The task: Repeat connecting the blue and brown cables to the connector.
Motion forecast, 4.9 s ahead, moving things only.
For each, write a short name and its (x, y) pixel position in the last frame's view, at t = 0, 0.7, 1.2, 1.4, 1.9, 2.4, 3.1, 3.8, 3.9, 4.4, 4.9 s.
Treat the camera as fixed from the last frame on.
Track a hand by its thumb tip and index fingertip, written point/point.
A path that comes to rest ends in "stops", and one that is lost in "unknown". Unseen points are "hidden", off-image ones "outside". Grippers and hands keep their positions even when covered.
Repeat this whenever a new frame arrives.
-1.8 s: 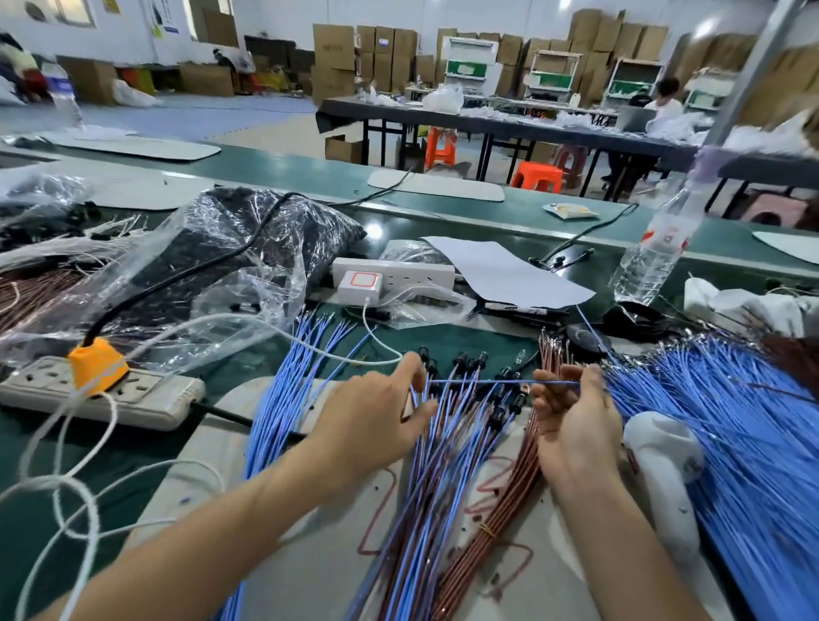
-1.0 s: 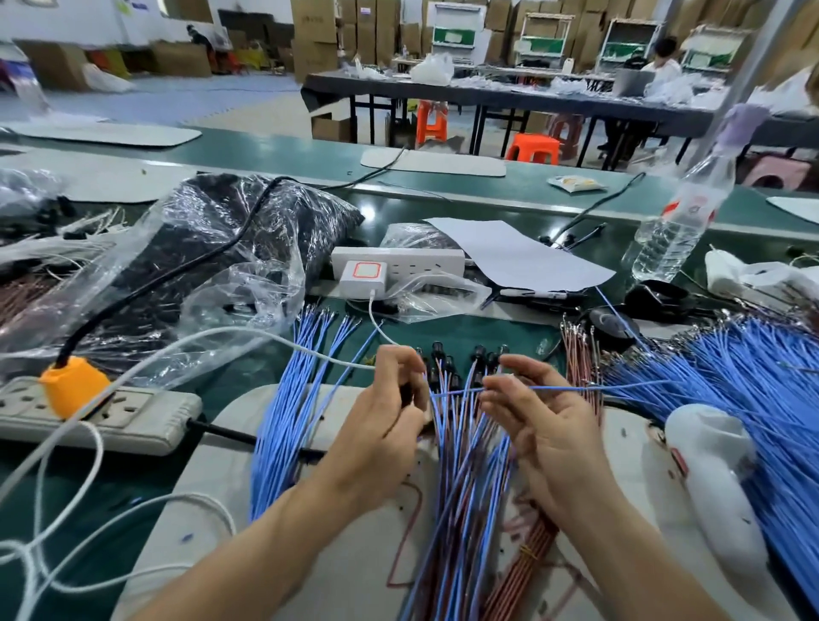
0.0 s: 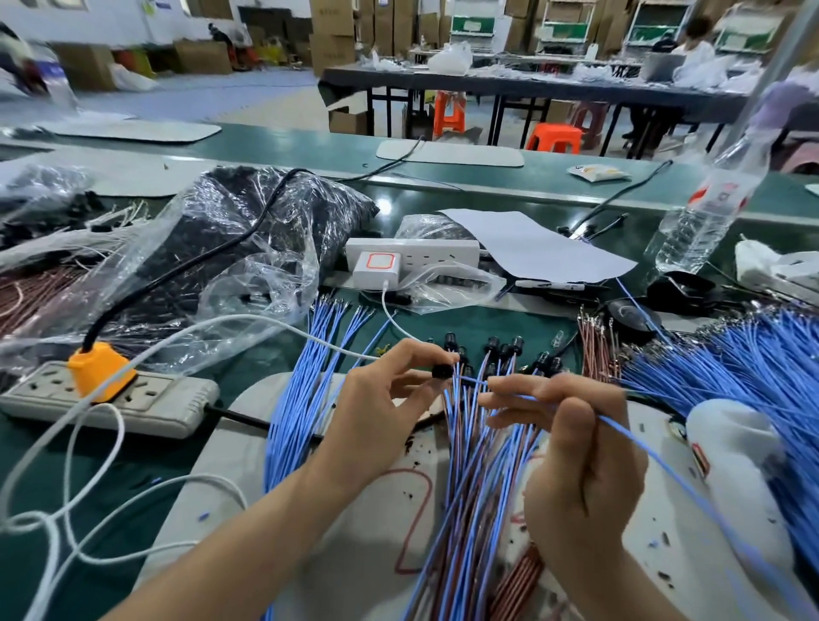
small black connector: (442, 371) (446, 382) (463, 394) (469, 385) (577, 362) (493, 397) (474, 395) (476, 398) (479, 397) (476, 396) (477, 404)
single blue cable: (640, 443) (590, 478) (624, 425) (632, 421) (469, 334) (358, 350) (356, 367) (365, 367) (368, 365) (370, 364) (385, 358)
left hand: (445, 380)/(458, 358) (447, 390)/(460, 369) (470, 406)/(453, 388) (450, 390)/(458, 388) (304, 327)/(328, 317) (474, 402)/(484, 374) (458, 398)/(464, 393) (462, 401)/(471, 394) (460, 403)/(472, 396) (457, 396)/(470, 396) (457, 397)/(472, 395)
right hand: (579, 394)/(539, 385) (531, 403)/(488, 405) (503, 364)/(463, 361) (472, 389)/(466, 373) (590, 353)/(589, 356) (476, 396)/(484, 380) (468, 398)/(478, 380) (469, 398)/(476, 383) (472, 397)/(477, 384) (465, 401)/(475, 376) (461, 398)/(474, 387)

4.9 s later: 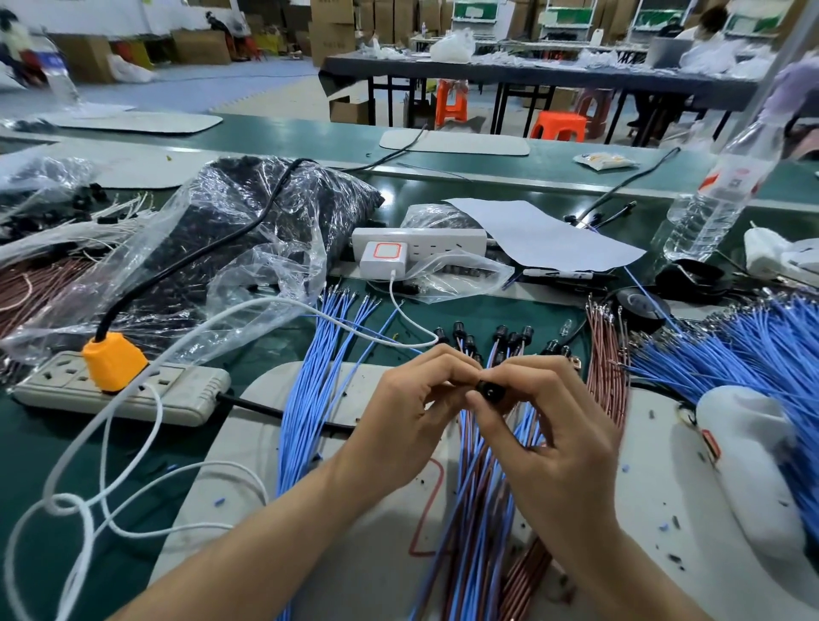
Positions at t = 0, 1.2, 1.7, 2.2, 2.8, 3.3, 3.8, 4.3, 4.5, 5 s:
small black connector: (489, 391) (483, 376) (484, 383) (486, 384) (527, 464) (534, 471) (526, 438) (538, 490) (537, 494) (536, 512)
single blue cable: (397, 346) (399, 346) (412, 349) (405, 335) (420, 363) (418, 371) (418, 372) (413, 379) stops
single brown cable: hidden hidden hidden (579, 411) (550, 414) (552, 420) (487, 363) (583, 425) (569, 425) (564, 425)
left hand: (469, 384)/(483, 382) (486, 390)/(498, 382) (488, 390)/(497, 390) (490, 392)/(499, 367) (527, 464)/(543, 446) (533, 466)/(546, 450) (515, 441)/(527, 436) (537, 489)/(552, 480) (536, 491)/(547, 481) (539, 508)/(550, 496)
right hand: (474, 384)/(486, 374) (596, 399)/(604, 383) (589, 402)/(606, 379) (570, 347)/(582, 329) (605, 330)/(581, 331) (586, 329)/(549, 341) (500, 383)/(486, 394) (588, 349)/(580, 343) (576, 364)/(557, 347) (586, 350)/(572, 329)

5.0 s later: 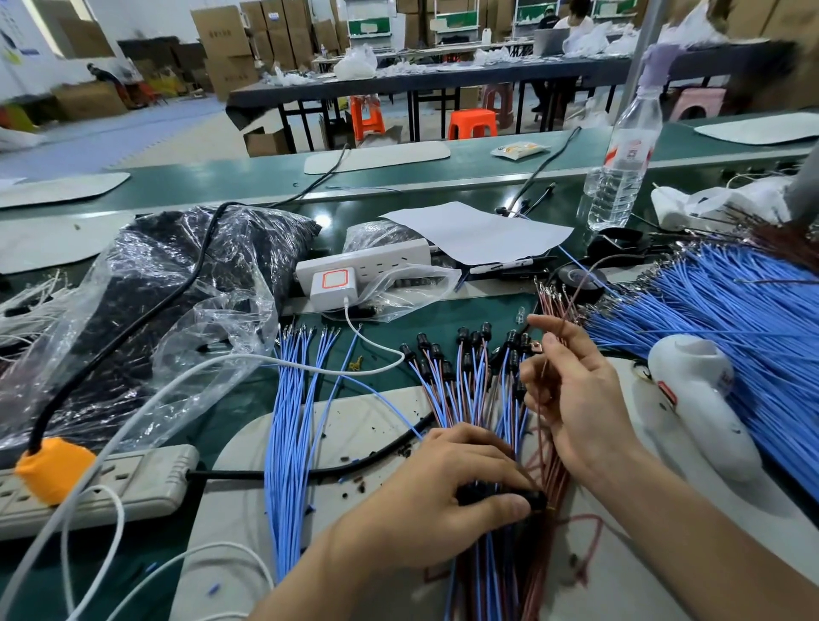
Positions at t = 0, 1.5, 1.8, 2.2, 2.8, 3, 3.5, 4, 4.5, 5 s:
small black connector: (532, 501) (454, 393) (440, 389) (440, 383) (450, 388) (450, 390) (454, 389) (463, 393) (462, 406) (424, 370)
single blue cable: (390, 406) (377, 377) (357, 368) (350, 379) (355, 383) (355, 383) (354, 387) (350, 407) (346, 412) (322, 401)
single brown cable: (539, 410) (643, 455) (634, 492) (616, 486) (589, 463) (585, 455) (599, 468) (604, 438) (594, 441) (475, 285)
left hand: (534, 497)/(541, 481) (454, 405)/(465, 385) (443, 396)/(439, 378) (446, 391)/(442, 369) (451, 396)/(452, 374) (449, 396)/(453, 375) (448, 396)/(458, 375) (447, 398)/(468, 379) (469, 414)/(478, 379) (432, 387)/(434, 366)
right hand: (542, 335)/(524, 319) (540, 356)/(509, 330) (547, 368)/(518, 342) (526, 377)/(495, 354) (515, 369)/(488, 353) (514, 366)/(480, 358) (509, 365)/(481, 350) (497, 358)/(462, 349) (473, 374)/(438, 362) (503, 344)/(474, 358)

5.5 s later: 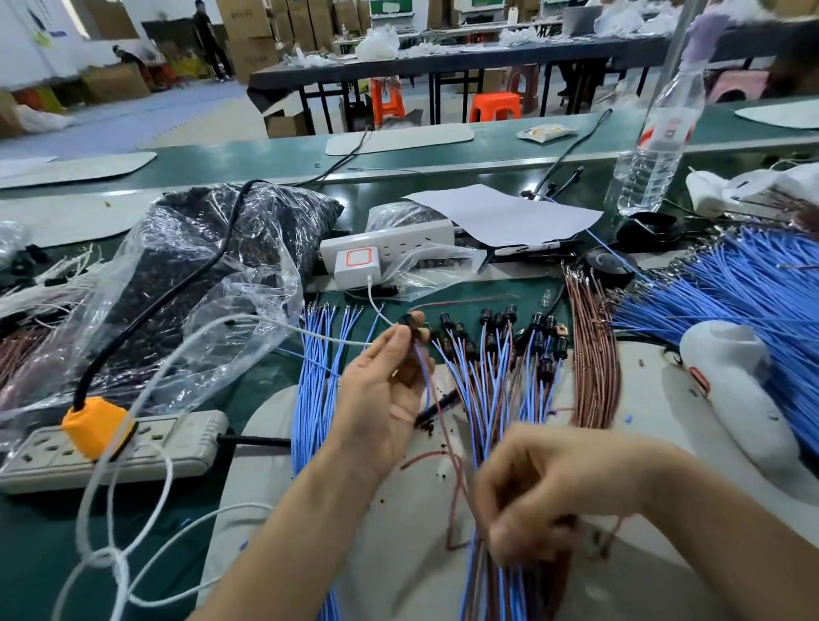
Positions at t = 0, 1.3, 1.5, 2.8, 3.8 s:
small black connector: (409, 327) (483, 358) (491, 368) (501, 384) (510, 391)
single blue cable: (326, 369) (380, 350) (387, 349) (376, 368) (379, 372)
single brown cable: (448, 442) (506, 467) (502, 468) (517, 480) (520, 472)
left hand: (415, 337)/(427, 320) (478, 365)/(484, 329) (491, 370)/(489, 347) (508, 388)/(509, 365) (508, 386)/(515, 372)
right hand: (478, 528)/(493, 535) (463, 386)/(482, 384) (479, 377)/(486, 371) (481, 401)/(469, 380) (485, 391)/(469, 385)

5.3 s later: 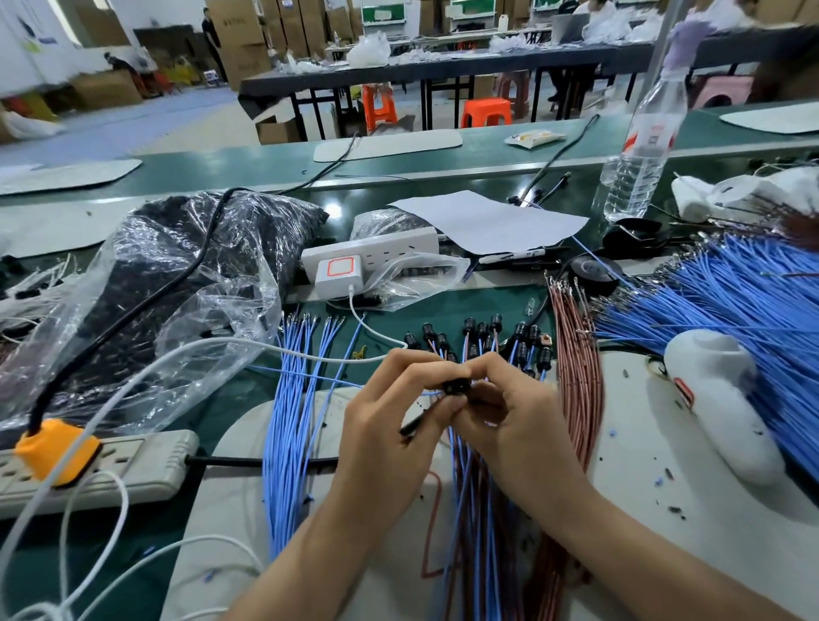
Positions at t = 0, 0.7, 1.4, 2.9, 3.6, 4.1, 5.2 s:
small black connector: (457, 385) (466, 392) (483, 402) (470, 380) (478, 381) stops
left hand: (453, 389)/(462, 363) (468, 393)/(471, 363) (477, 403)/(481, 377) (470, 387)/(470, 366) (461, 387)/(462, 385) (461, 396)/(466, 386) (463, 389)/(465, 383)
right hand: (441, 400)/(445, 384) (445, 398)/(446, 387) (461, 402)/(464, 399) (458, 399)/(454, 382) (457, 388)/(471, 372) (459, 393)/(468, 377) (468, 387)/(473, 370)

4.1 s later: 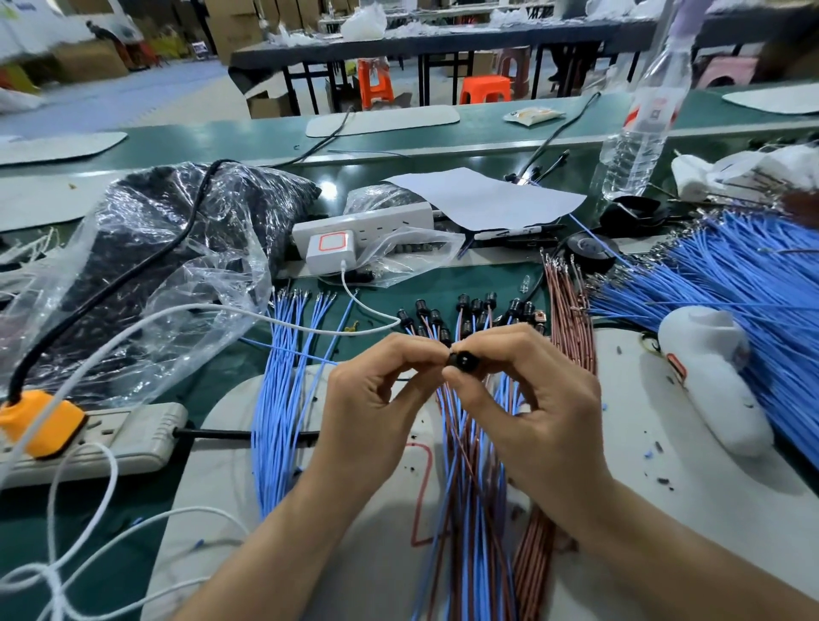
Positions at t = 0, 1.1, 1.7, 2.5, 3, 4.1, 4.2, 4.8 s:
single blue cable: (320, 360) (333, 354) (333, 350) (326, 351) (329, 352) (335, 346) (335, 346) (329, 357)
single brown cable: (471, 467) (470, 446) (461, 455) (457, 460) (463, 460) (461, 465) (461, 465) (474, 440)

